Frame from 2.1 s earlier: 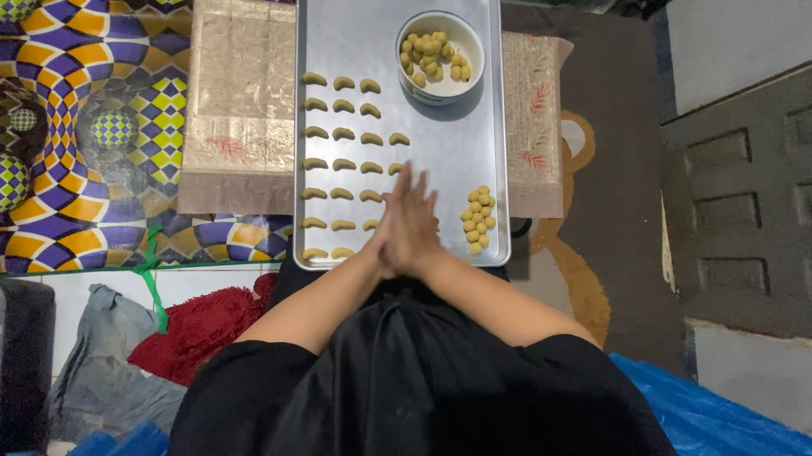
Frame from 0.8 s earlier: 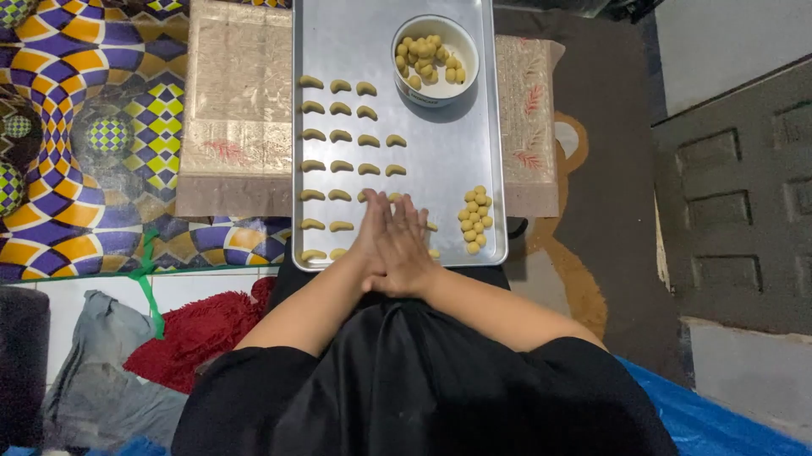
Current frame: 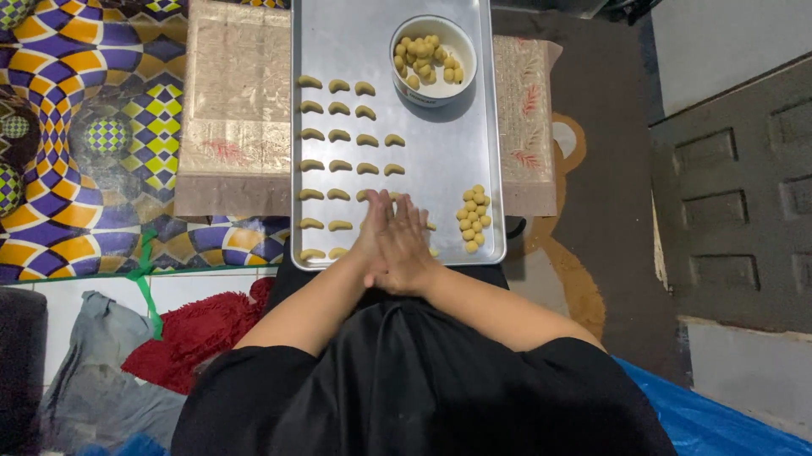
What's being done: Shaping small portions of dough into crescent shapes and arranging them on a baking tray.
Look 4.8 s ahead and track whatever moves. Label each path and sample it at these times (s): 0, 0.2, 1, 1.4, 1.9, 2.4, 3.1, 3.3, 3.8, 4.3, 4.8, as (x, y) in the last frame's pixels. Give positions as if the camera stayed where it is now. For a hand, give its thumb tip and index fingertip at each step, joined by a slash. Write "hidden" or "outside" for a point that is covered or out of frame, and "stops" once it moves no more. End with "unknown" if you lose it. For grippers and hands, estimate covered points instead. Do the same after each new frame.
left hand: (362, 240)/(390, 189) (366, 188)/(428, 198) (360, 190)/(427, 201) (357, 190)/(423, 196) (367, 194)/(415, 205) (355, 215)/(400, 196) (365, 194)/(420, 201) (346, 187)/(403, 189) (352, 195)/(413, 190) (369, 241)/(401, 196) (356, 188)/(410, 190)
right hand: (374, 250)/(403, 185) (381, 219)/(417, 166) (383, 231)/(414, 171) (384, 227)/(416, 171) (383, 235)/(409, 172) (372, 258)/(388, 191) (374, 249)/(388, 188) (376, 255)/(392, 193) (390, 213)/(415, 165) (377, 242)/(403, 178) (378, 230)/(397, 182)

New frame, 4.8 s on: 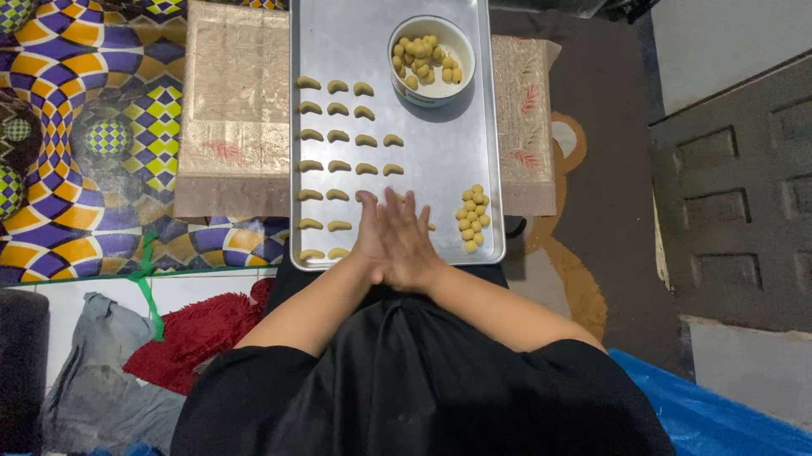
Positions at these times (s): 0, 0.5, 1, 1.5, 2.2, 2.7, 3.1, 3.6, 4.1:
yellow dough crescent: hidden hidden hidden hidden hidden hidden (398, 243) (409, 229) hidden
left hand: (352, 186)/(407, 188) (351, 187)/(409, 182) (360, 191)/(421, 204) (354, 178)/(416, 172) (358, 191)/(410, 182) (358, 187)/(408, 179) (360, 187)/(422, 186) (353, 188)/(416, 184) (402, 191)/(401, 188)
right hand: (375, 228)/(394, 180) (388, 219)/(405, 173) (393, 216)/(418, 158) (374, 248)/(392, 185) (389, 228)/(417, 169) (374, 260)/(397, 192) (377, 248)/(402, 182) (403, 244)/(410, 217) (408, 239)/(409, 235)

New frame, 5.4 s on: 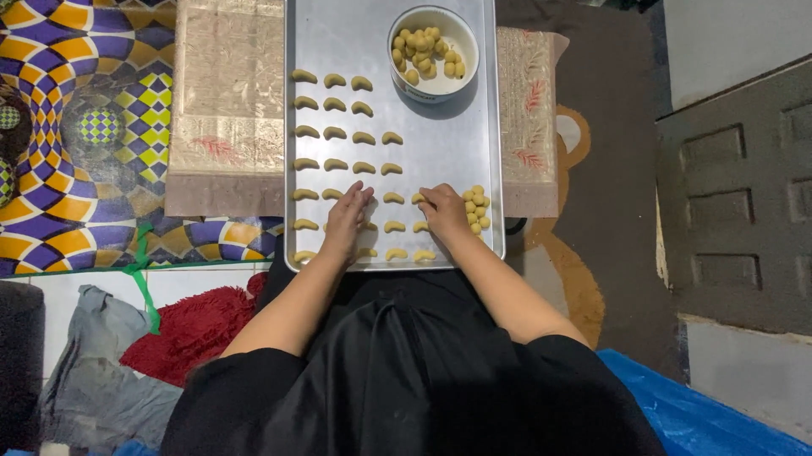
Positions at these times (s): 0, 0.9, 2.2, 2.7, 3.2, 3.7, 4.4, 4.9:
yellow dough ball: hidden hidden hidden hidden (466, 190) (442, 177) stops
yellow dough ball: hidden hidden hidden hidden hidden hidden (480, 202) (461, 176)
left hand: (359, 190)/(358, 184) (344, 185)/(342, 180) (357, 186)/(369, 188) (332, 176)/(341, 174) (335, 174)/(343, 172) (340, 179)/(348, 177) (353, 181)/(358, 180) (356, 184)/(361, 183)
right hand: (419, 207)/(420, 193) (441, 218)/(441, 208) (421, 183)/(422, 168) (450, 194)/(466, 173) (463, 196)/(468, 187) (441, 188)/(447, 169) (479, 205)/(476, 200) (456, 175)/(462, 166)

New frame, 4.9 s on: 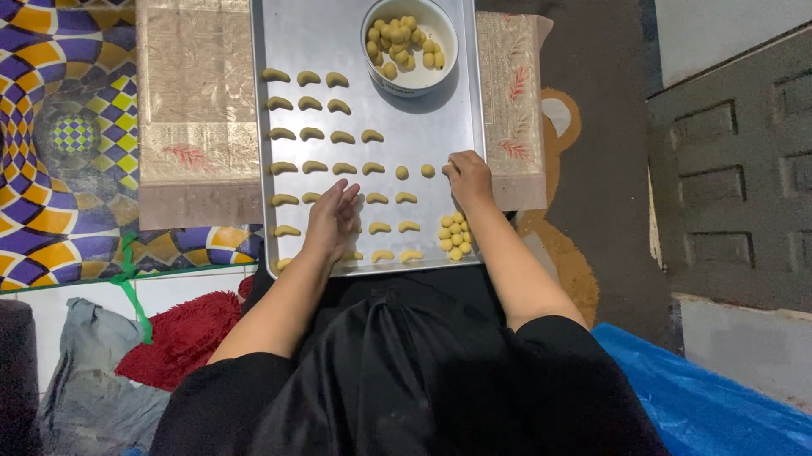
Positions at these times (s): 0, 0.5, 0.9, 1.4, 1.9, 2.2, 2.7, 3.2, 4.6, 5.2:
yellow dough ball: (447, 168) (466, 172) (464, 171) stops
left hand: (338, 183)/(344, 181) (340, 184)/(347, 182) (341, 184)/(348, 181) (339, 184)/(346, 182) (305, 182)/(312, 176) (304, 184)/(311, 178) (307, 184)/(314, 180) (308, 186)/(315, 181) stops
right hand: (442, 167)/(448, 158) (464, 170)/(464, 161) (428, 183)/(428, 161) (426, 179)/(429, 162) (422, 177)/(423, 163) (425, 177)/(424, 162) (424, 176)/(426, 161) (456, 175)/(462, 152) (407, 177)/(407, 164) (428, 183)/(435, 152)

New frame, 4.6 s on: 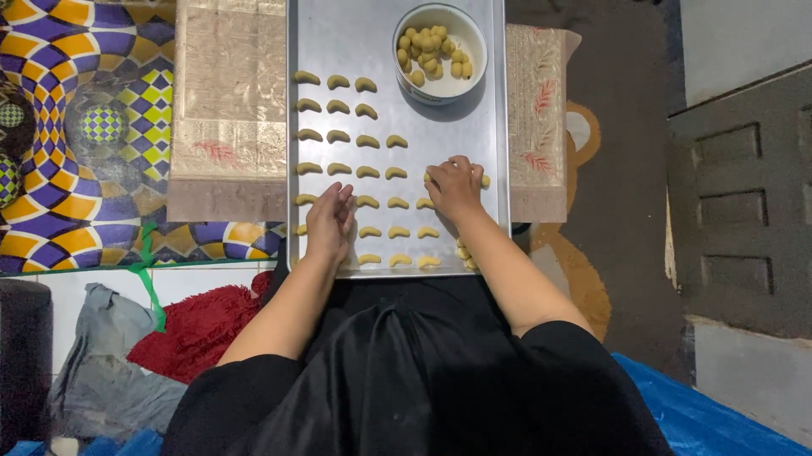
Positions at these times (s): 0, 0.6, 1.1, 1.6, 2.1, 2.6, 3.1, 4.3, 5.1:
left hand: (332, 190)/(338, 184) (335, 190)/(340, 185) (340, 190)/(346, 185) (345, 191)/(351, 187) (344, 193)/(350, 187) (345, 194)/(351, 189) (345, 193)/(352, 188) (345, 194)/(353, 190) (356, 195)/(361, 190)
right hand: (427, 184)/(427, 172) (447, 192)/(456, 161) (480, 187)/(487, 171) (481, 229)/(486, 227) (481, 209)/(482, 202) (458, 238)/(465, 230) (449, 208)/(456, 199) (478, 184)/(479, 172) (470, 233)/(469, 220)

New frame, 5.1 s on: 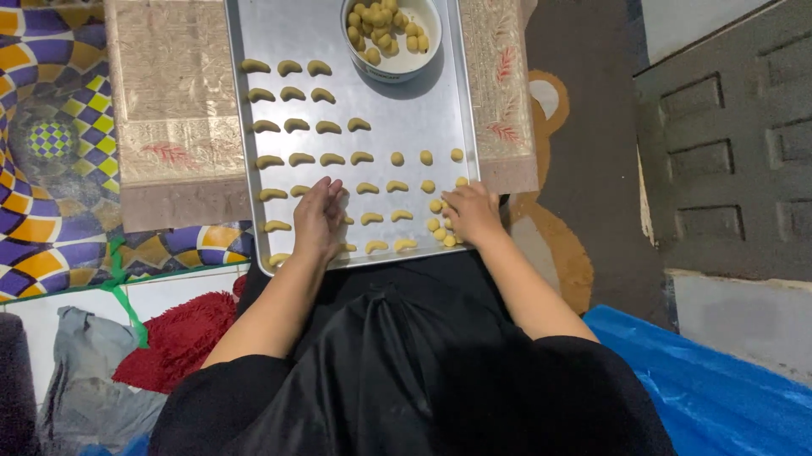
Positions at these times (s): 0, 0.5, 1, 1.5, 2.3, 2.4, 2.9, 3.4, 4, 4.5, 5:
yellow dough ball: (449, 223) (449, 223) (449, 223) (449, 216) (448, 205) (446, 182) (424, 136) (423, 135) (424, 126) stops
yellow dough ball: (447, 205) (447, 205) (460, 201) hidden hidden hidden hidden hidden hidden (456, 120) hidden
right hand: (445, 211)/(443, 198) (454, 207)/(455, 194) (460, 205)/(460, 208) (430, 210)/(427, 200) (451, 209)/(448, 198) (450, 188)/(445, 173) (423, 137)/(423, 127) (447, 123)/(450, 112) (422, 128)/(420, 120) (450, 128)/(451, 109) (445, 122)/(444, 106)

